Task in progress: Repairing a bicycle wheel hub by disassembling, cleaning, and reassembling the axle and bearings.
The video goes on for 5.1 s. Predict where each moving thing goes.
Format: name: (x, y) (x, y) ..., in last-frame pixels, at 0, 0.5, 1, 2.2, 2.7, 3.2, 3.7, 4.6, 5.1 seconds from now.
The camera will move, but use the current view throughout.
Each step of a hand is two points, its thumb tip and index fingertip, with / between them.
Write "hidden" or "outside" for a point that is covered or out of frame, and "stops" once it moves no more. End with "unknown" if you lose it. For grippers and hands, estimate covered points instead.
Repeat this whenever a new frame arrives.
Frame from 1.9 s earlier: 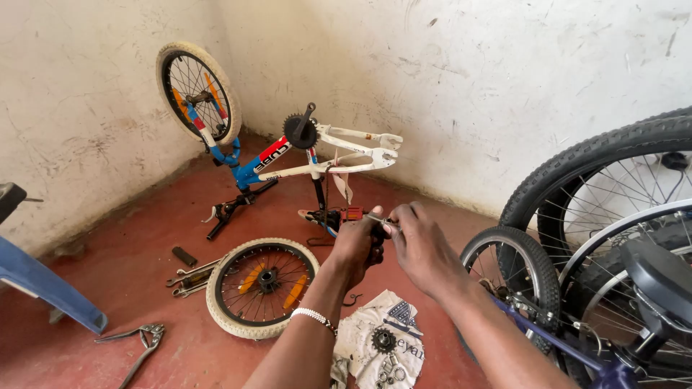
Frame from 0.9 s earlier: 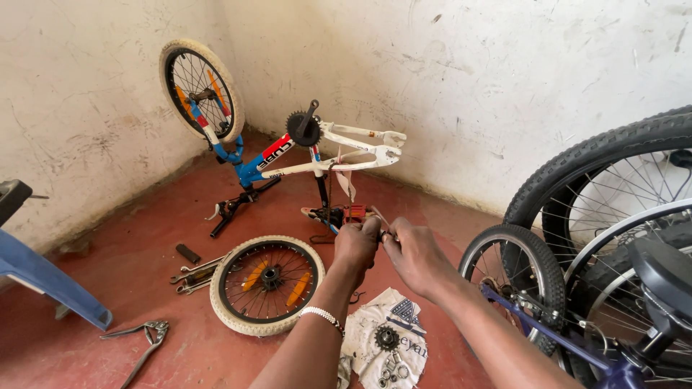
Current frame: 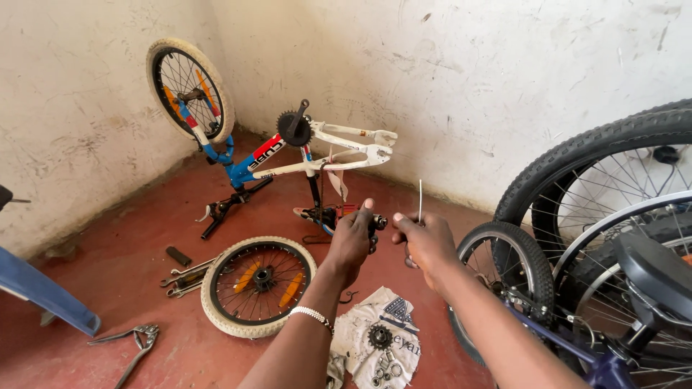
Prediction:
small dark cylindrical hub part: (377, 224) (381, 220) (390, 215) (374, 233) (375, 228) (378, 228) (375, 233) (380, 232) (381, 235)
thin red-handled screwdriver: (419, 216) (403, 219) (422, 216) (385, 223) (403, 218) (393, 221) (377, 233) (412, 220) (407, 234)
left hand: (369, 199)/(375, 227) (371, 200)/(382, 222) (399, 227)/(395, 204) (375, 208)/(382, 230) (371, 204)/(383, 224) (373, 210)/(385, 224) (379, 211)/(389, 221) stops
right hand: (397, 214)/(399, 223) (389, 234)/(390, 224) (401, 227)/(398, 215) (381, 231)/(389, 242) (386, 214)/(378, 235) (391, 228)/(392, 243) (382, 239)/(387, 241) (389, 226)/(388, 235) (390, 223)/(390, 236)

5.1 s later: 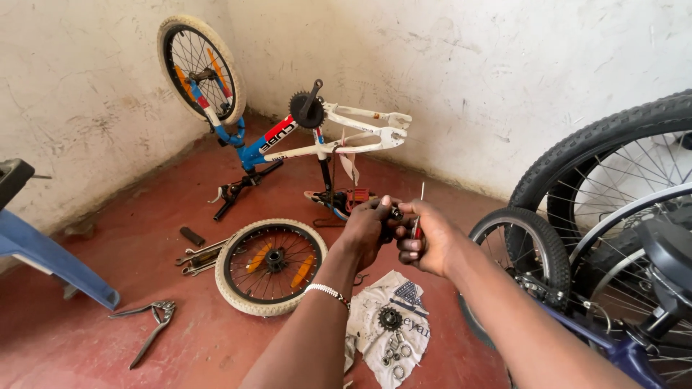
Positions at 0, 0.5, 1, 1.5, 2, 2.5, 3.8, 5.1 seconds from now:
small dark cylindrical hub part: (391, 217) (387, 224) (386, 227) (382, 222) (384, 229) (388, 222) (396, 222) (393, 221)
thin red-handled screwdriver: (418, 216) (420, 209) (416, 216) (414, 219) (405, 230) (398, 216) (429, 208) (425, 208)
left hand: (388, 196)/(400, 204) (386, 200)/(398, 213) (390, 209)/(390, 227) (381, 204)/(384, 222) (389, 205)/(386, 233) (402, 199)/(385, 234) (393, 201)/(403, 217) (394, 199)/(402, 206)
right hand: (400, 205)/(401, 218) (394, 213)/(396, 222) (397, 215)/(400, 231) (398, 221)/(403, 242) (394, 233)/(399, 244) (393, 217)/(407, 244) (407, 211)/(412, 220) (401, 214)/(411, 219)

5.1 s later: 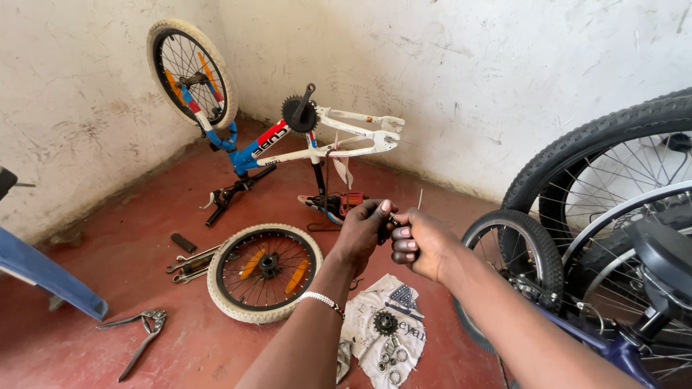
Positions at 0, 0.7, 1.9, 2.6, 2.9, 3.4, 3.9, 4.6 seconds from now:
thin red-handled screwdriver: (418, 211) (395, 219) (413, 220) (381, 233) (381, 233) (383, 234) (388, 237) (388, 227)
left hand: (387, 201)/(395, 209) (385, 194)/(382, 219) (382, 198)/(387, 212) (384, 203)/(383, 225) (386, 205)/(387, 227) (382, 210)/(383, 231) (386, 210)/(382, 227) (386, 209)/(386, 226)
right hand: (395, 217)/(405, 222) (389, 228)/(394, 221) (391, 214)/(389, 230) (399, 233)/(399, 232) (401, 239)/(399, 239) (388, 240)/(393, 248) (398, 245)/(401, 245) (385, 229)/(393, 250)

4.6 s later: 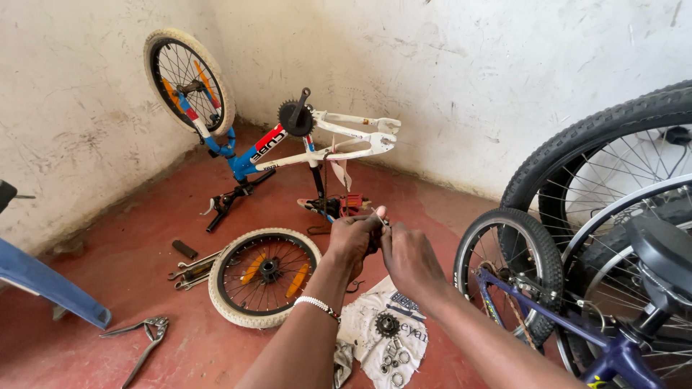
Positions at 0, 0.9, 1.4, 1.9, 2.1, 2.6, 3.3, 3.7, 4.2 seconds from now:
small dark cylindrical hub part: (378, 231) (380, 222) (383, 222) (384, 223) (385, 223) (382, 227) (371, 204) (378, 207) (379, 211)
thin red-handled screwdriver: (386, 227) (396, 223) (396, 220) (396, 218) (397, 215) (411, 215) (390, 209) (393, 215) (390, 217)
left hand: (383, 209)/(384, 226) (383, 201)/(384, 227) (380, 207)/(383, 226) (387, 207)/(382, 225) (390, 211)/(384, 225) (390, 205)/(386, 212) (360, 192)/(371, 202) (368, 191)/(378, 193) (366, 194)/(382, 198)
right hand: (382, 229)/(391, 250) (389, 229)/(396, 235) (396, 230)/(402, 233) (391, 228)/(401, 245) (394, 229)/(399, 247) (394, 219)/(392, 231) (397, 219)/(398, 228) (391, 225)/(406, 236) (393, 223)/(399, 240)

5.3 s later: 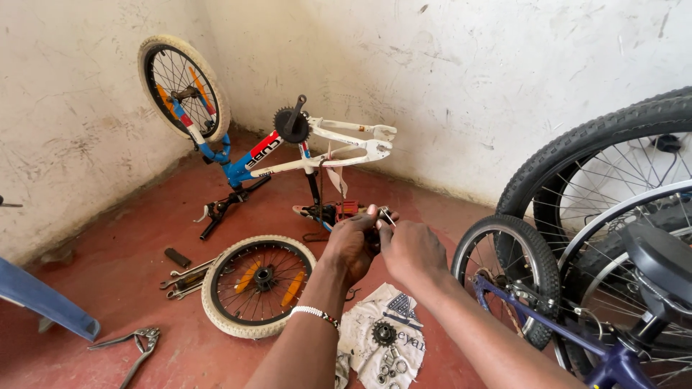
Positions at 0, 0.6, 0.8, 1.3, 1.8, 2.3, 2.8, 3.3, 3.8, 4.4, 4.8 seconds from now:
small dark cylindrical hub part: (379, 219) (377, 226) (377, 226) (376, 208) (359, 210) (353, 217) (349, 220) (354, 220) (352, 215) stops
thin red-handled screwdriver: (390, 221) (386, 229) (384, 227) (387, 214) (380, 234) (365, 225) (355, 228) (358, 230) (357, 224) stops
left hand: (377, 199)/(386, 212) (374, 210)/(379, 222) (375, 212)/(378, 223) (368, 193)/(379, 202) (344, 198)/(362, 197) (330, 203)/(355, 205) (332, 199)/(351, 206) (347, 202)/(360, 209) (343, 196)/(357, 209) (339, 195)/(350, 207) (335, 202)/(354, 208)
right hand: (389, 227)/(397, 252) (395, 246)/(396, 259) (394, 245)/(394, 258) (382, 226)/(396, 240) (381, 241)/(382, 245) (373, 233)/(367, 232) (360, 235)/(354, 235) (365, 237)/(353, 239) (363, 229)/(351, 233) (358, 231)/(352, 240) (360, 229)/(356, 241)

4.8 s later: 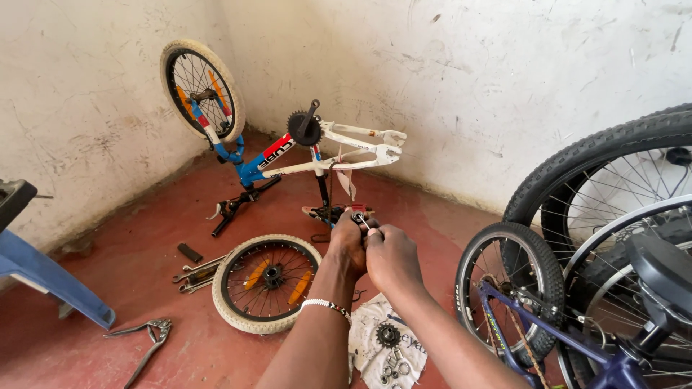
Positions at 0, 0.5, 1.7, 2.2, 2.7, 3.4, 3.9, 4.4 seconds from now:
small dark cylindrical hub part: (359, 220) (366, 225) (391, 238) (389, 236) (388, 238) (389, 236) stops
thin red-handled screwdriver: (367, 226) (370, 231) (396, 232) (399, 237) (384, 243) (412, 228) (410, 240) (419, 235)
left hand: (346, 207)/(364, 213) (364, 205)/(373, 221) (394, 214)/(391, 239) (387, 215)/(387, 247) (381, 228)/(385, 247) (389, 219)/(386, 243) (391, 213)/(393, 235) (391, 229)/(393, 227)
right hand: (371, 234)/(366, 246) (372, 237)/(371, 246) (402, 238)/(406, 241) (398, 247)/(397, 234) (392, 248)/(397, 245) (396, 237)/(393, 244) (405, 241)/(406, 234) (399, 246)/(402, 241)

